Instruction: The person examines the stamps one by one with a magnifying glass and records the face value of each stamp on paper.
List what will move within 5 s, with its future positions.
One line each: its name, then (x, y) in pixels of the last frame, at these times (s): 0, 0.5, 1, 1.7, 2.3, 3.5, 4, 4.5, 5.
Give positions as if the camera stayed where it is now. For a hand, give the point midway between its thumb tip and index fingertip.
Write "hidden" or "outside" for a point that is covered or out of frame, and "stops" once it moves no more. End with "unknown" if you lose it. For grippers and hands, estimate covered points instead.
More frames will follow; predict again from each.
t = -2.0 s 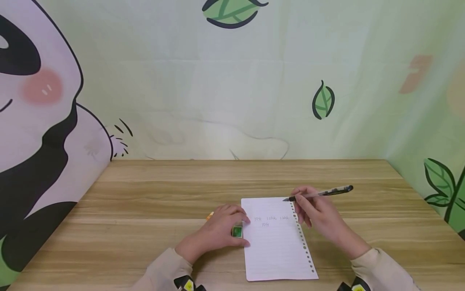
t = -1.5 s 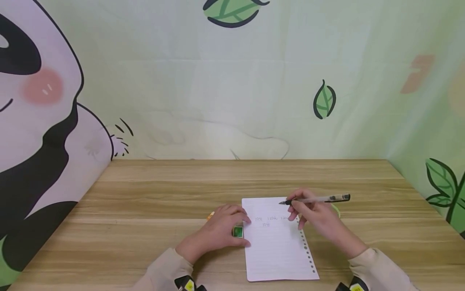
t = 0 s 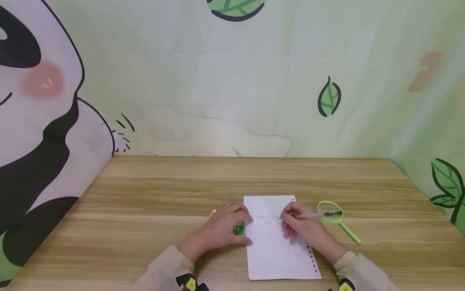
right hand: (274, 212) (276, 213) (277, 213) (279, 214) (280, 213) (282, 213) stops

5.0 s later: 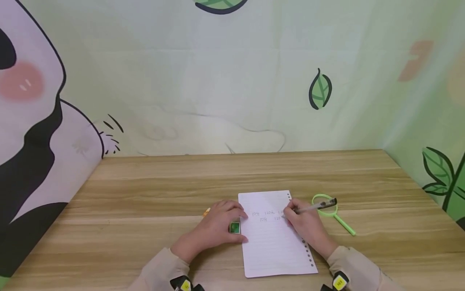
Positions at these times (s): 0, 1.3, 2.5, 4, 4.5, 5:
black and clear pen: (310, 209) (309, 208) (314, 206) (309, 205) (309, 213) (295, 217)
right hand: (279, 208) (279, 209) (283, 206) (277, 197) (278, 199) (284, 198)

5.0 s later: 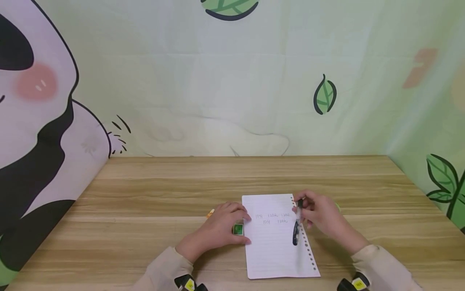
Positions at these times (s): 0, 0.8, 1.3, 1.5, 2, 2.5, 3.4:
black and clear pen: (298, 220) (298, 224) (305, 224) (308, 223) (315, 222) (314, 231) hidden
right hand: (288, 201) (294, 197) (296, 195) (297, 193) (298, 188) (295, 200) unknown

